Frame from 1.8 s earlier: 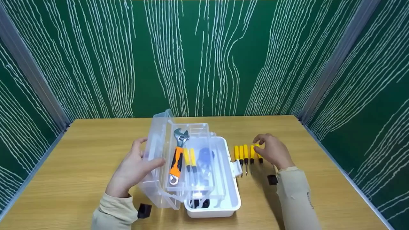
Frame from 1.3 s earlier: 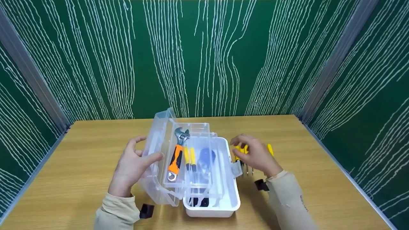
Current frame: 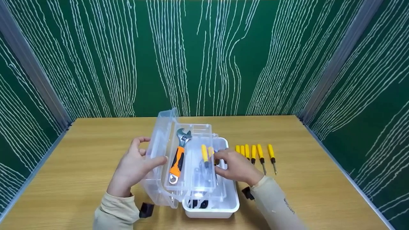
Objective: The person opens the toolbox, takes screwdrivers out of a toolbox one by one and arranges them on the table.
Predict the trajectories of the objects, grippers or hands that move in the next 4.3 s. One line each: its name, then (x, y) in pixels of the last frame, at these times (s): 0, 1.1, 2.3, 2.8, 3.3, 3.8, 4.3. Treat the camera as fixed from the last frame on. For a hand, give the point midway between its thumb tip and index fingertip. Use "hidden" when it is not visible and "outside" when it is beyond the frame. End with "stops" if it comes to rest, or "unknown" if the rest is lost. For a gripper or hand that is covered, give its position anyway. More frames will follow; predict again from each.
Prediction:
yellow-handled screwdriver: (212, 158) (211, 157) (219, 151) (228, 145) (239, 139) (246, 137) (252, 136)
right hand: (219, 164) (218, 164) (226, 157) (234, 151) (246, 145) (252, 143) (258, 142)

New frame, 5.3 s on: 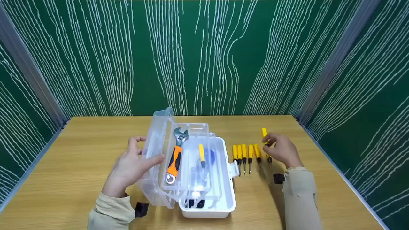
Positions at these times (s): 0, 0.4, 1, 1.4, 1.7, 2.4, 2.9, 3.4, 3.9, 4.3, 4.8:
yellow-handled screwdriver: (267, 140) (270, 144) (275, 151) (276, 153) stops
right hand: (272, 144) (275, 148) (279, 155) (280, 158) (279, 158) (279, 158) (266, 142) (255, 142) (240, 145) (226, 151) (216, 159)

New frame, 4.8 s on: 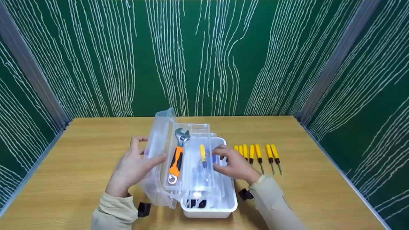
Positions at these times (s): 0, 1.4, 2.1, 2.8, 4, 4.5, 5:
yellow-handled screwdriver: (204, 159) (210, 158) (211, 155) (230, 144) (254, 137) (261, 139) (264, 144)
right hand: (218, 159) (217, 166) (218, 162) (235, 149) (258, 141) (266, 142) (269, 147)

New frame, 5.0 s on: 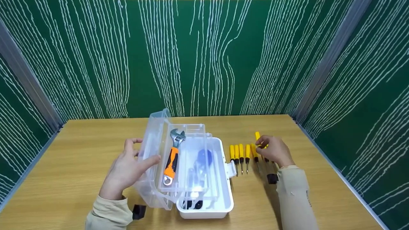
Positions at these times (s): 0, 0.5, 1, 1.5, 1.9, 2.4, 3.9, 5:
yellow-handled screwdriver: (259, 143) (260, 148) (260, 151) (260, 152) stops
right hand: (265, 146) (266, 152) (265, 155) (265, 156) (266, 156) (266, 154) (239, 159) (237, 164)

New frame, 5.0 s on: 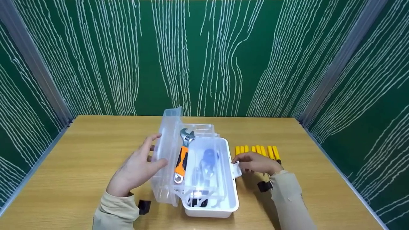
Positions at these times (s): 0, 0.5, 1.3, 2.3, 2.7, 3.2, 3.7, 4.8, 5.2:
white plastic toolbox with clear hinged lid: (194, 167) (196, 168) (197, 168) (200, 168) (202, 167) (204, 167) (206, 167) stops
left hand: (173, 145) (181, 157) (188, 157) (201, 157) (208, 159) (217, 162) (228, 167) (240, 175) (242, 177)

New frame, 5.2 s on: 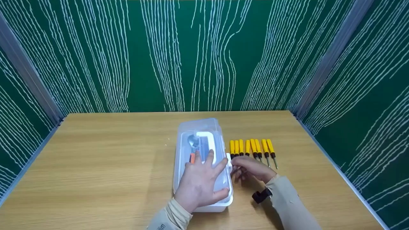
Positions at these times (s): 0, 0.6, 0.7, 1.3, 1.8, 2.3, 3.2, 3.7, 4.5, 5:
left hand: (236, 172) (240, 175) (240, 176) (241, 179) (235, 175) (203, 158) stops

